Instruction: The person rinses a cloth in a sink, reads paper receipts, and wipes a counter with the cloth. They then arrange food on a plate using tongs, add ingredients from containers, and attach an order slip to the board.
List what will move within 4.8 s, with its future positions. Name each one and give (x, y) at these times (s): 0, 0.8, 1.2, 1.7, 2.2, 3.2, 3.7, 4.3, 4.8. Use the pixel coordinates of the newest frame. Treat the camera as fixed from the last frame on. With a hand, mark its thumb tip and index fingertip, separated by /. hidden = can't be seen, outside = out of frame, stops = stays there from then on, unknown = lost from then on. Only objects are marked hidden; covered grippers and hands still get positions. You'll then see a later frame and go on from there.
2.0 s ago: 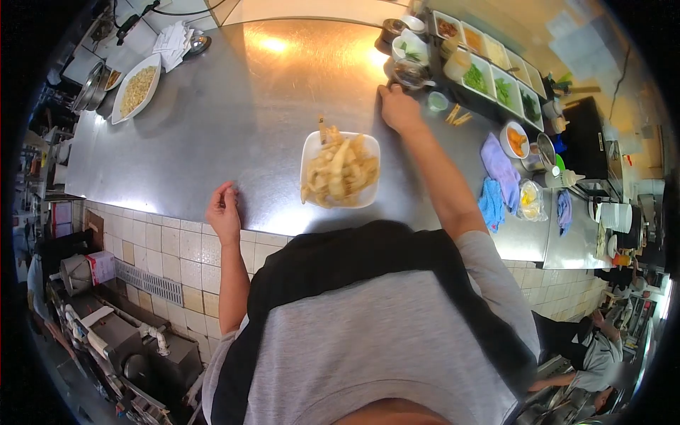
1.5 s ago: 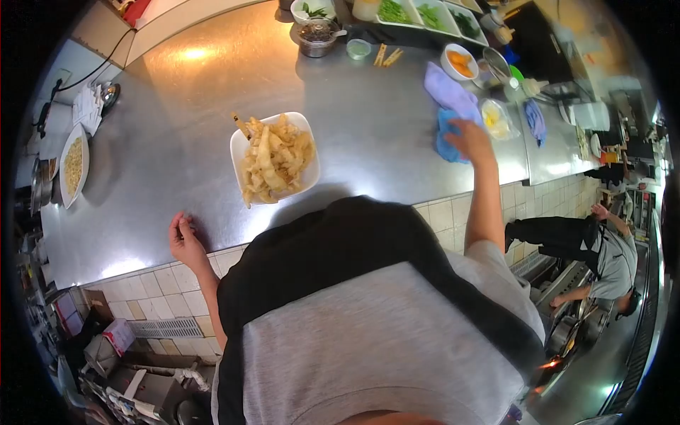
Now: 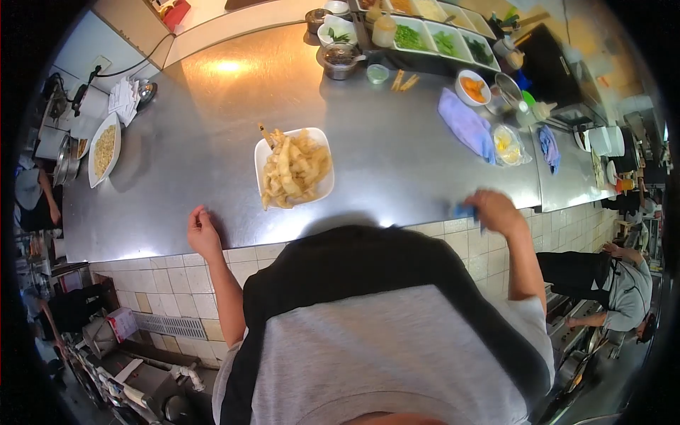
blue cloth: (465, 210) (460, 165) stops
wooden clothespin: (410, 83) (431, 82) (432, 73) hidden hidden (436, 83) stops
wooden clothespin: (397, 81) (397, 81) (397, 81) (413, 77) (426, 77) (429, 85) stops
left hand: (203, 212)/(202, 207) (219, 196)/(203, 192) (219, 196)/(203, 192) unknown
right hand: (479, 213)/(465, 205) (432, 86)/(435, 85) (428, 77)/(433, 76) (420, 83)/(419, 81) (433, 84)/(433, 85) (436, 27)/(435, 28) (444, 30)/(443, 29) (428, 28)/(421, 25) (443, 32)/(441, 32)

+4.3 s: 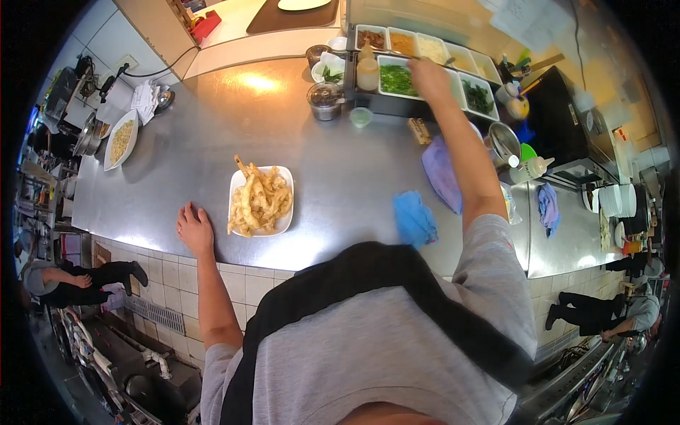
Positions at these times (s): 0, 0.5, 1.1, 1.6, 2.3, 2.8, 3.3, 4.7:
large lavender cloth: (441, 173) (441, 173) (441, 173) (441, 173) (441, 173) (441, 173) (441, 173) (502, 258)
right hand: (416, 70)/(410, 67) (431, 75)/(431, 76) (417, 77)/(414, 77) (421, 86)/(421, 86) (413, 93)/(418, 100) (396, 197)/(402, 198) (399, 194)/(404, 199) (503, 273)/(502, 266)

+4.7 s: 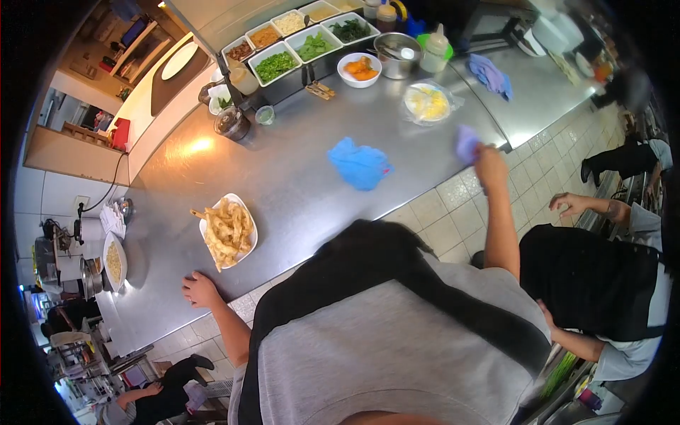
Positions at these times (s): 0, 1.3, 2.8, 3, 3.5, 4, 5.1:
blue cloth: (359, 164) (380, 96) (371, 102) (370, 101) (375, 97) (375, 95) (369, 99)
large lavender cloth: (467, 145) (482, 106) stops
left hand: (194, 273)/(183, 279) (193, 276)/(182, 282) (189, 281)/(178, 289) stops
right hand: (481, 157)/(477, 153) (378, 114)/(381, 100) (366, 113)/(365, 105) (365, 112)/(364, 105) (363, 119)/(367, 105) (364, 117)/(367, 103) (361, 108)/(366, 91)

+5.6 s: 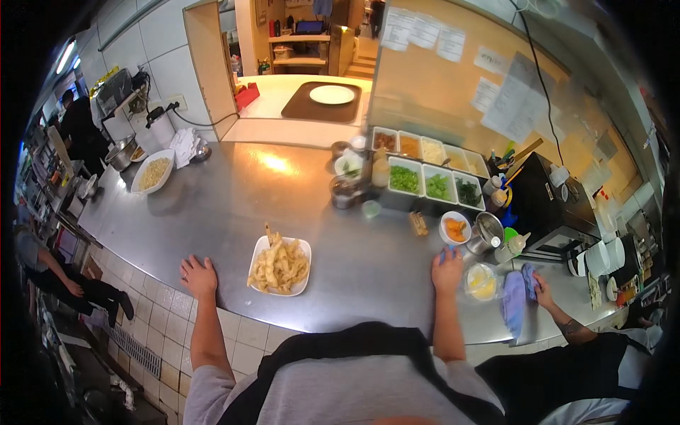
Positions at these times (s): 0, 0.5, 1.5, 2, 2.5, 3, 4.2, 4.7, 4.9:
small white dish of fried strips: (279, 265) (279, 265) (279, 265) (279, 265) (279, 265) (279, 265) (303, 265) (341, 249) (340, 248)
large white plate of fried rice: (153, 172) (153, 172) (153, 172) (153, 172) (153, 172) (153, 172) (203, 231) (256, 245) (270, 242)
left hand: (206, 261)/(189, 256) (206, 261)/(190, 257) (201, 263)/(190, 258) (200, 263)/(188, 258) (197, 248)/(193, 241) (157, 181)/(160, 194) (175, 246)/(174, 236) (217, 234)/(220, 225) (221, 223)/(224, 218)
right hand: (440, 257)/(449, 248) (439, 257)/(447, 248) (438, 257)/(445, 249) (437, 256)/(444, 248) (429, 259)/(432, 246) (331, 294)/(332, 285) (328, 270)/(329, 261) (370, 252)/(369, 250) (384, 184)/(385, 187)

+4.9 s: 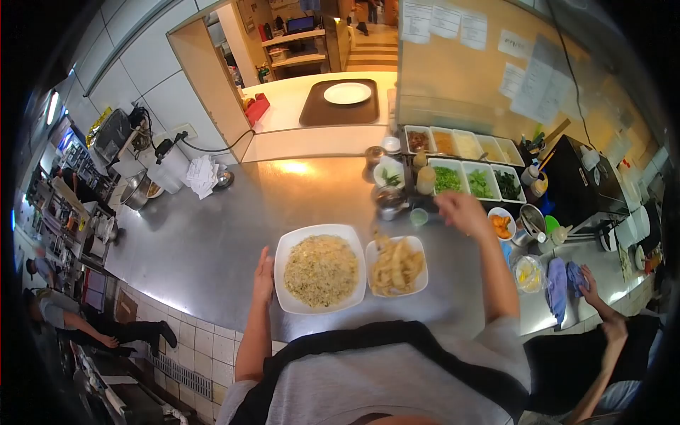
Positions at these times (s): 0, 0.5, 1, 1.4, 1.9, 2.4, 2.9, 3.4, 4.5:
small white dish of fried strips: (396, 266) (396, 266) (396, 266) (396, 266) (396, 266) (396, 266) (396, 265) (353, 244) (332, 151)
large white plate of fried rice: (320, 270) (320, 270) (320, 270) (320, 270) (320, 270) (320, 270) (322, 268) (288, 237) (283, 149)
left hand: (267, 259)/(267, 251) (263, 275)/(249, 266) (262, 275)/(249, 265) unknown
right hand: (440, 200)/(438, 201) (410, 51)/(408, 37) (421, 52)/(418, 36) (419, 50)/(414, 34) (416, 48)/(413, 30) (439, 128)/(435, 122) (422, 278)/(422, 265) (374, 261)/(381, 247) (336, 204)/(340, 194)

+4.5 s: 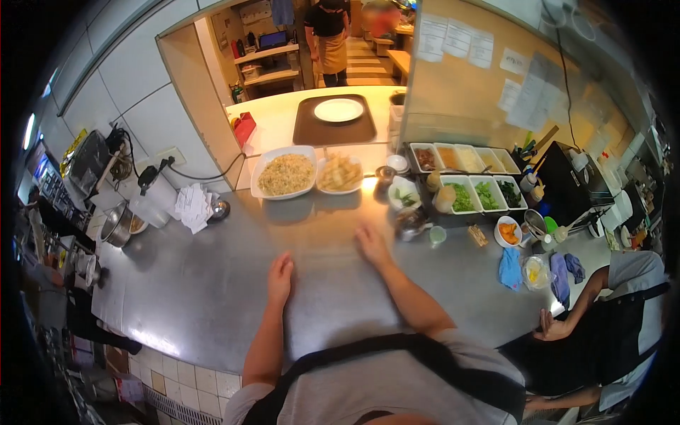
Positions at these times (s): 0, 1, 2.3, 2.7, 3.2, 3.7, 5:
white paper order slip: hidden outside outside outside outside (343, 239) (320, 316)
left hand: (290, 263)/(286, 254) (254, 341)/(237, 334) (256, 339)/(241, 331) (316, 317)/(300, 302) (346, 306)/(330, 290) (354, 308)/(341, 292) (328, 323)/(320, 306)
right hand: (358, 231)/(359, 220) (381, 307)/(376, 293) (382, 305)/(379, 292) (381, 257)/(385, 255) outside (362, 243)/(359, 242) (547, 197)/(542, 200)

